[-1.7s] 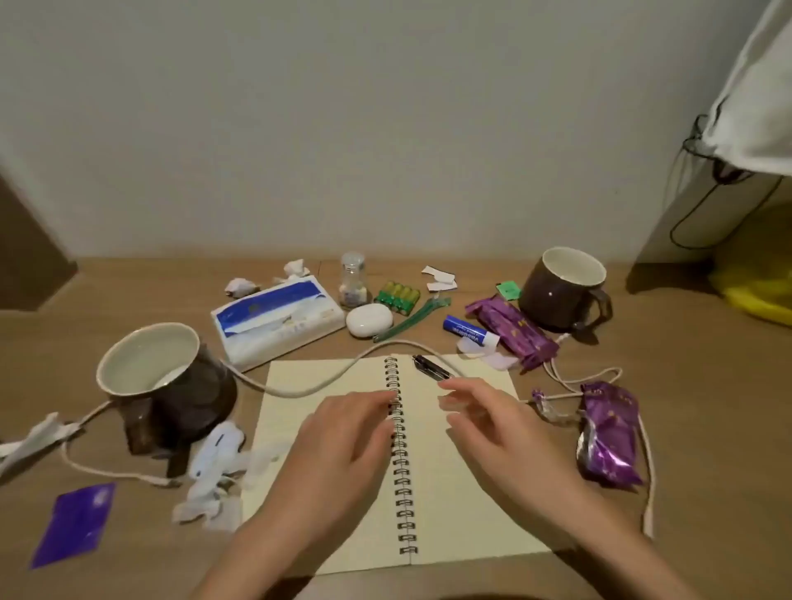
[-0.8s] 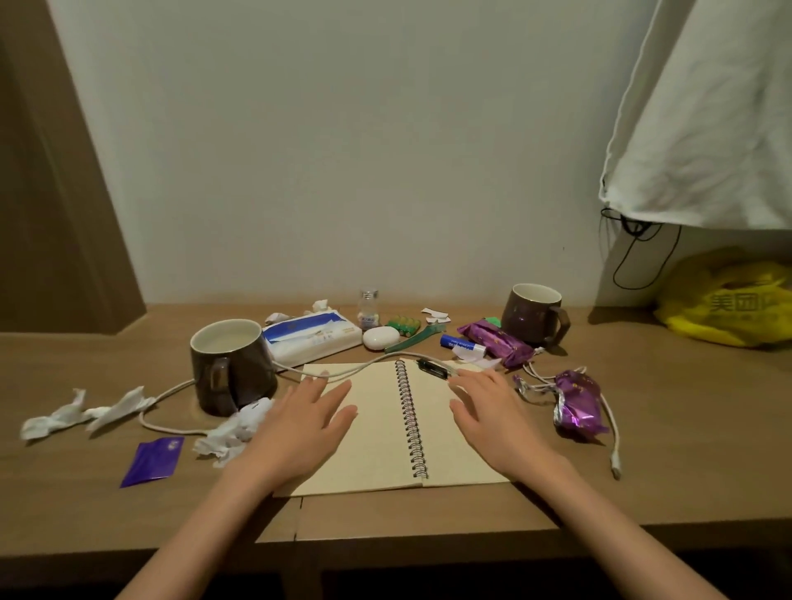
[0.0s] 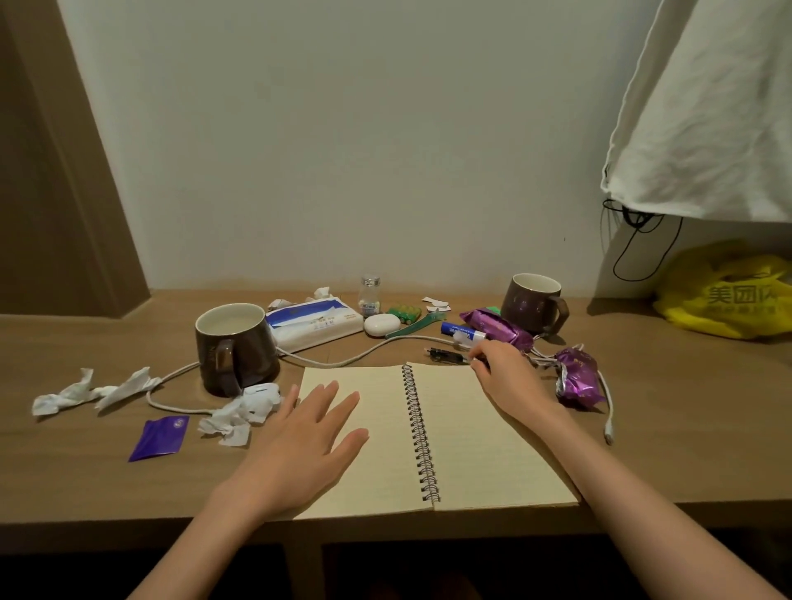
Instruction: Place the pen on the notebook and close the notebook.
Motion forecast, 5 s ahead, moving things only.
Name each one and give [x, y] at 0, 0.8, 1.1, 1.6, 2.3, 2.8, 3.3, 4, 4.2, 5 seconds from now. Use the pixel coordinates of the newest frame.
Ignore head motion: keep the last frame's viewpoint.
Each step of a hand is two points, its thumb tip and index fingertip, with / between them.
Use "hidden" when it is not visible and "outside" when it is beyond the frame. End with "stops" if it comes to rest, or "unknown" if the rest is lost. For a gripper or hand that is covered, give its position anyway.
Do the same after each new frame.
black pen: [455, 358] [461, 362] [457, 367] [446, 362] [456, 396] [460, 394] [470, 395] [490, 388] stops
left hand: [366, 428]/[360, 385] [445, 380]/[435, 364] [443, 374]/[438, 357] [432, 356]/[435, 360] [426, 358]/[423, 367] [437, 384]/[435, 363] [424, 387]/[425, 364] [405, 413]/[400, 370] [385, 541]/[378, 424] [430, 463]/[381, 380]
right hand: [470, 358]/[466, 352] [469, 371]/[469, 358] [459, 371]/[460, 360] [448, 359]/[446, 349] [447, 388]/[448, 358] [446, 378]/[457, 354] [459, 375]/[454, 336] [469, 387]/[473, 357] [464, 412]/[463, 378] [487, 409]/[495, 372]

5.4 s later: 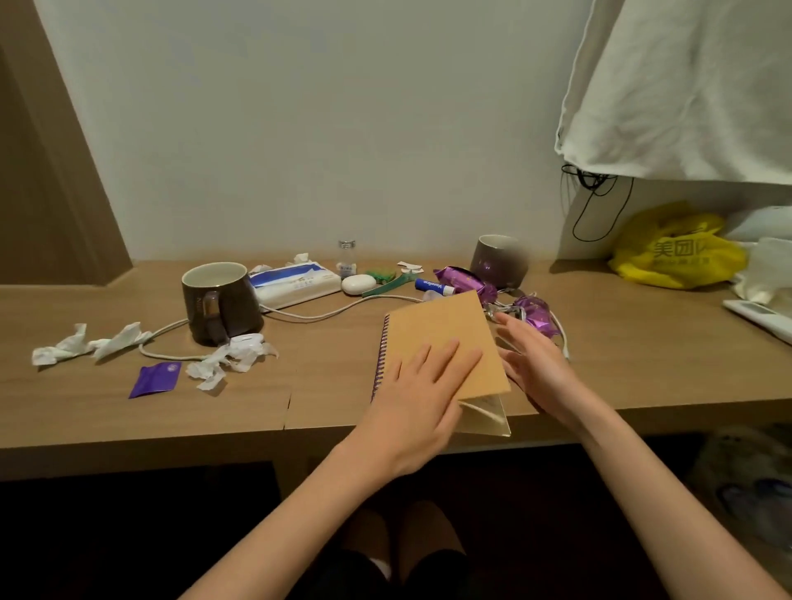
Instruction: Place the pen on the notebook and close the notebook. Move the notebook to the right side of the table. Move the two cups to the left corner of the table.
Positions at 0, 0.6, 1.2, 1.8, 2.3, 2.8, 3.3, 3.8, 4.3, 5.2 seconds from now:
spiral notebook with tan cover: [439, 356] [437, 371] [437, 358] [503, 273] [608, 287] [587, 303] [578, 292] [569, 283] [565, 277] [549, 276]
left hand: [461, 394]/[482, 343] [427, 362]/[418, 319] [409, 328]/[390, 300] [502, 239]/[468, 209] [535, 290]/[530, 262] [557, 326]/[548, 293] [551, 319]/[540, 289] [548, 317]/[534, 285] [523, 304]/[519, 272] [438, 315]/[442, 301]
right hand: [502, 324]/[491, 315] [452, 359]/[477, 320] [475, 338]/[486, 310] [549, 260]/[566, 236] [652, 281]/[661, 277] [615, 287]/[623, 288] [585, 299]/[591, 291] [566, 296]/[570, 286] [565, 286]/[571, 275] [514, 252]/[513, 261]

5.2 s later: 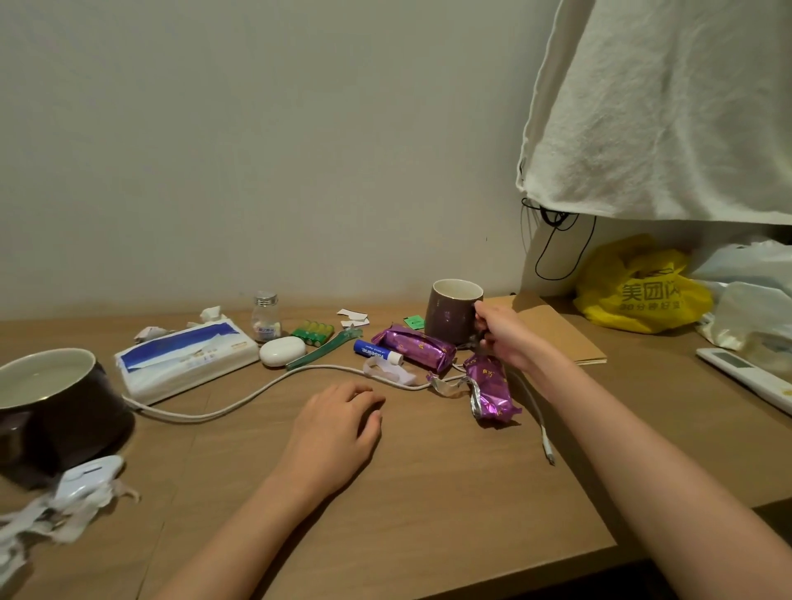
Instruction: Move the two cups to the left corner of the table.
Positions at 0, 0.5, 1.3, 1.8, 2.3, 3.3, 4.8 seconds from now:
dark brown mug: [453, 310] [430, 260] [58, 240] [27, 300] [18, 320] outside outside
left hand: [382, 402]/[389, 379] [378, 361]/[360, 301] [17, 267]/outside outside outside outside outside
right hand: [476, 305]/[474, 319] [464, 254]/[452, 269] [98, 217]/[93, 242] [63, 281]/[63, 292] [55, 296]/[60, 309] [13, 285]/[13, 300] [30, 440]/[7, 406]

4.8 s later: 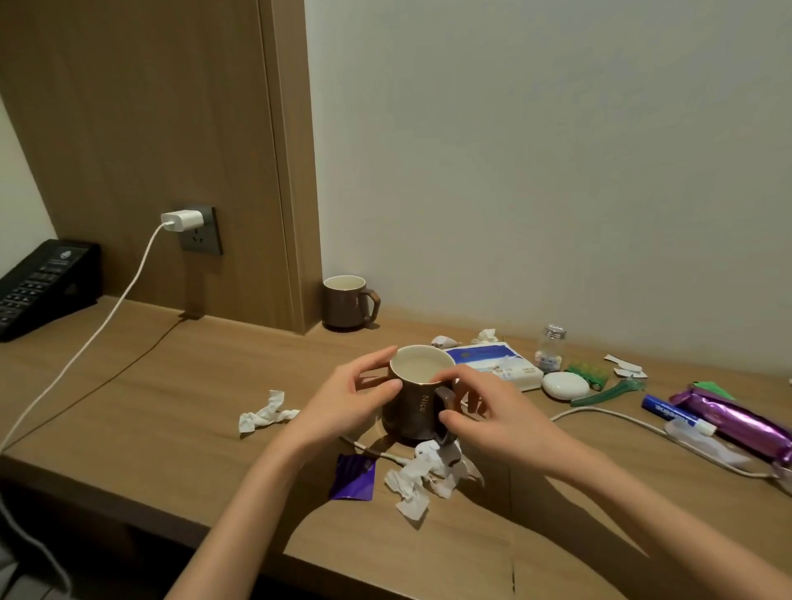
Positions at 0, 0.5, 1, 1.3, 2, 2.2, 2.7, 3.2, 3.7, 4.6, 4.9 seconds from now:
dark brown mug: [418, 393] [423, 392] [386, 334] [348, 322] [323, 326] stops
left hand: [400, 381]/[398, 339] [429, 413]/[410, 346] [389, 344]/[358, 301] [352, 331]/[323, 295] [327, 331]/[301, 303] [324, 329]/[298, 301] [322, 327]/[294, 300] [322, 328]/[294, 300] [324, 327]/[294, 301] [496, 336]/[491, 307] [507, 390]/[494, 352]
right hand: [435, 410]/[425, 381] [453, 387]/[454, 409] [418, 319]/[417, 338] [377, 310]/[375, 320] [346, 310]/[345, 320] [344, 308]/[344, 318] [375, 299]/[374, 303] [370, 293]/[368, 299] [347, 313]/[349, 305] [548, 338]/[548, 310] [544, 342]/[544, 313]

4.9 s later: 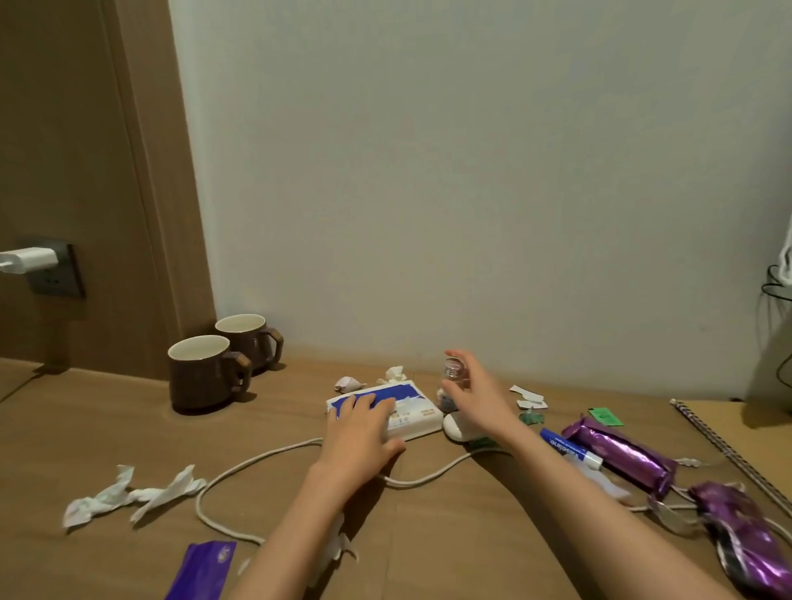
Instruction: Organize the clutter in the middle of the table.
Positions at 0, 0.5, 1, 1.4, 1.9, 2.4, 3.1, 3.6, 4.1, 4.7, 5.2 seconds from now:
blue and white tissue pack: [389, 412] [391, 413] [434, 397] [471, 366] [443, 376] [432, 378] [432, 378] [433, 376] [443, 377] stops
small clear bottle: [453, 384] [482, 401] [529, 418] [536, 416] [538, 411] [542, 403] [542, 403] [542, 403] [542, 403] [537, 408] [504, 361]
pack of green batteries: [488, 409] [488, 409] [488, 409] [488, 409] [488, 409] [488, 409] [496, 392] [486, 380] [496, 381] stops
left hand: [405, 436]/[394, 393] [407, 421]/[407, 413] [411, 401]/[420, 405] [455, 366]/[458, 363] [434, 383]/[442, 379] [426, 382]/[427, 375] [427, 385]/[426, 377] [430, 385]/[431, 378] [432, 386]/[430, 377] [434, 388]/[434, 378] [436, 386]/[439, 376]
right hand: [443, 381]/[444, 349] [472, 398]/[469, 369] [514, 417]/[513, 397] [518, 414]/[520, 396] [516, 409]/[520, 391] [489, 400]/[480, 378] [475, 399]/[480, 402] [471, 387]/[480, 379] [469, 354]/[459, 340] [522, 391]/[535, 372] [499, 350]/[501, 331]

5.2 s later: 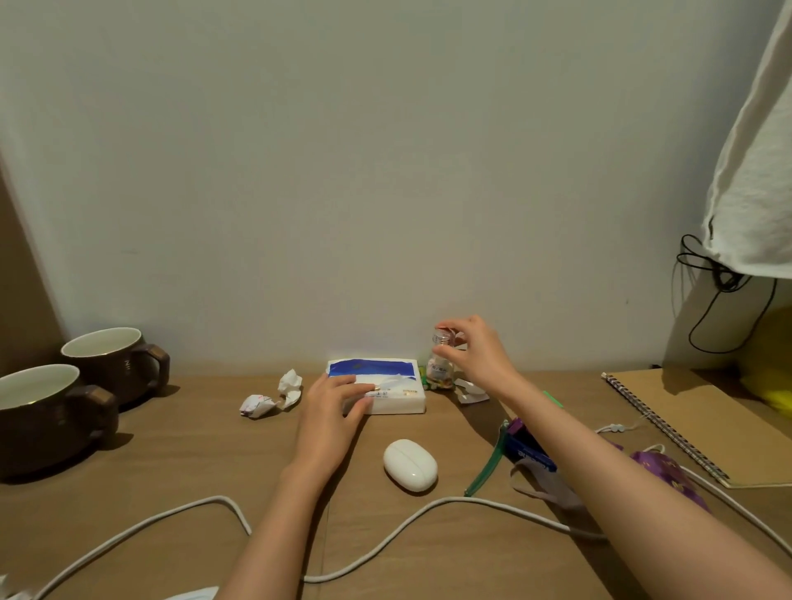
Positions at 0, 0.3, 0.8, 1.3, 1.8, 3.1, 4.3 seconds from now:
white oval earbud case: [411, 465] [411, 465] [411, 465] [420, 465] [442, 409] [451, 395] [451, 395]
white paper scraps: [471, 392] [471, 392] [471, 392] [471, 392] hidden [489, 402] [480, 399]
small crumpled white tissue: [290, 387] [290, 387] [290, 387] [290, 387] [290, 387] [290, 387] [305, 343]
left hand: [368, 394]/[371, 380] [368, 393]/[371, 379] [371, 389]/[369, 370] [364, 393]/[362, 373] [363, 393]/[365, 378] [453, 394]/[455, 380] [314, 333]/[309, 327]
right hand: [436, 344]/[437, 321] [433, 340]/[431, 313] [399, 408]/[407, 386] [415, 476]/[418, 441] [442, 413]/[438, 391] [490, 412]/[487, 411] [467, 390]/[471, 394]

